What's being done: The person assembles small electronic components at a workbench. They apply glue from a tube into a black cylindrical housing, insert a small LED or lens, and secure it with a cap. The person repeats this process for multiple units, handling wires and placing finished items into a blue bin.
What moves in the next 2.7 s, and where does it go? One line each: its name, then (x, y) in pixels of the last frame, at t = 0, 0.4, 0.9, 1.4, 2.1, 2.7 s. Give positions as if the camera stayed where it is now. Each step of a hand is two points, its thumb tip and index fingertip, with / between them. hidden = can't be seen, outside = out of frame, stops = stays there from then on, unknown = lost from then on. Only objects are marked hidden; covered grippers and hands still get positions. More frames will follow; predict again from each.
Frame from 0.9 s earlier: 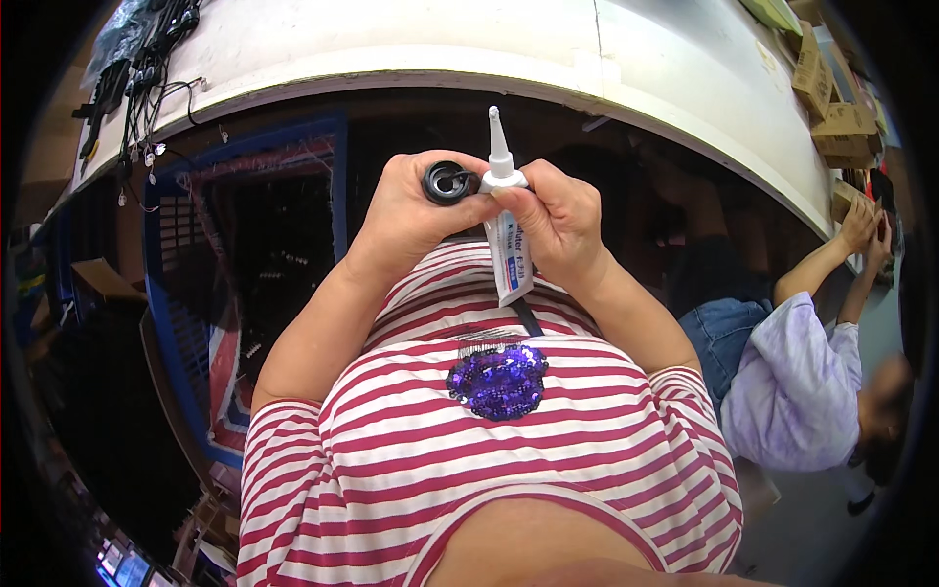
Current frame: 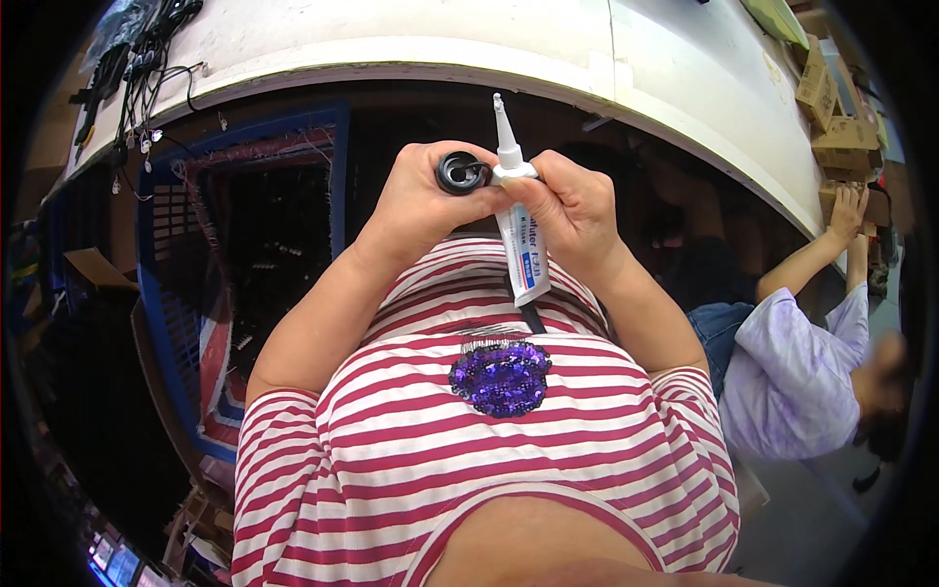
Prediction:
white glue tube: (518, 217) (544, 201) (596, 224) (545, 246) (623, 167) outside
black cylindrical housing with wire: (459, 173) (457, 162) (450, 158) (448, 164) (453, 130) (470, 130)
left hand: (508, 197)/(508, 179) (515, 197)/(511, 162) (499, 184)/(506, 152) (485, 189)/(498, 157) (496, 165)/(497, 136) (497, 167)/(507, 97)
right hand: (506, 185)/(532, 200) (532, 165)/(545, 184) (557, 160)/(576, 231) (512, 187)/(492, 215) (572, 104)/(562, 147) outside

